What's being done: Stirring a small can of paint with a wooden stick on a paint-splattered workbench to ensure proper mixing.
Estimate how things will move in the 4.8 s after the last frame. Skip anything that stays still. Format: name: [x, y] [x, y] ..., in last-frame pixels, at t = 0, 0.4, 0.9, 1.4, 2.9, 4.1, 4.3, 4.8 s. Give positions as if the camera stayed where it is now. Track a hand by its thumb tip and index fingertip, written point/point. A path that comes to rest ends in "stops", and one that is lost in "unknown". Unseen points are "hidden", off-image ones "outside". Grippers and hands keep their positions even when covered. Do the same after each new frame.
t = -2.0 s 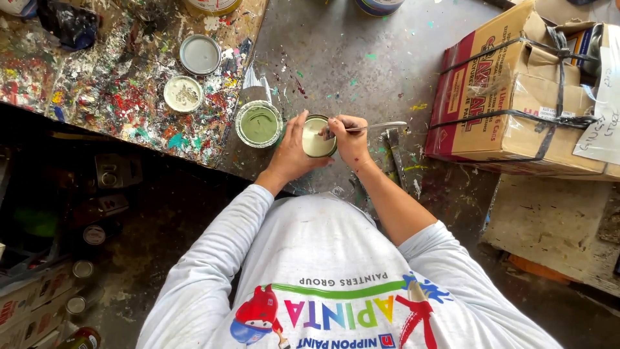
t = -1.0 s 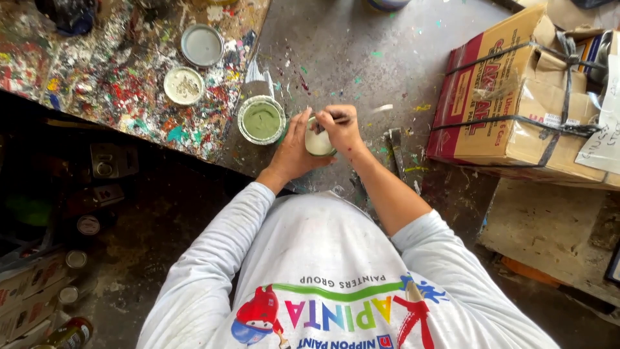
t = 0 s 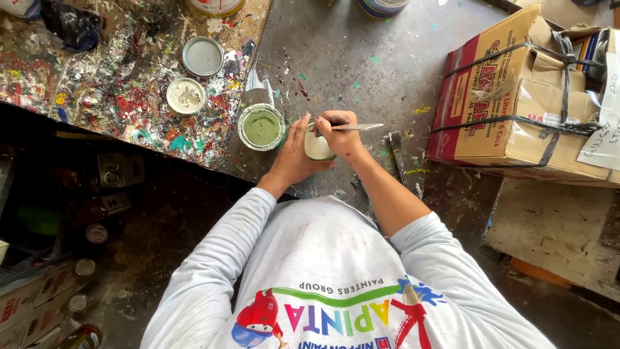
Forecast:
flat paint stirring stick: [344, 127] [343, 107] [374, 134] [337, 138] [350, 120] [343, 126] [352, 134] [362, 145]
right hand: [312, 115]/[323, 136] [318, 101]/[322, 122] [347, 119]/[345, 139] [314, 127]/[318, 141] [312, 116]/[321, 137] [305, 120]/[313, 143] [318, 125]/[324, 149] [323, 132]/[333, 155]

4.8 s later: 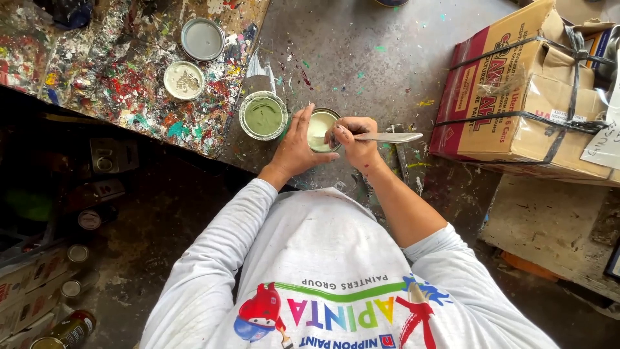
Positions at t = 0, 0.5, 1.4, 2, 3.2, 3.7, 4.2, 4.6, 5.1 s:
flat paint stirring stick: [368, 137] [348, 114] [361, 135] [353, 122] [365, 130] [351, 111] [359, 108] [376, 120] [344, 123]
right hand: [329, 122]/[337, 146] [312, 105]/[319, 129] [324, 124]/[328, 144] [311, 114]/[323, 134] [328, 119]/[335, 140] [315, 104]/[323, 127] [331, 96]/[332, 122] [357, 104]/[347, 128] [313, 115]/[326, 129]

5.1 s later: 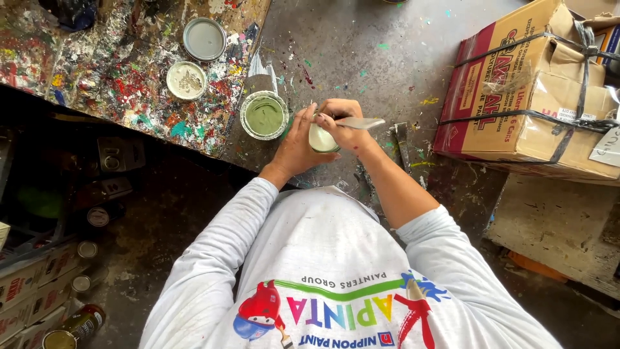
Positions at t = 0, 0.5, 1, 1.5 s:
flat paint stirring stick: [344, 122] [347, 100] [386, 120] [363, 139]
right hand: [313, 114]/[326, 128] [324, 92]/[330, 114] [375, 99]/[360, 122] [327, 131]/[336, 148]

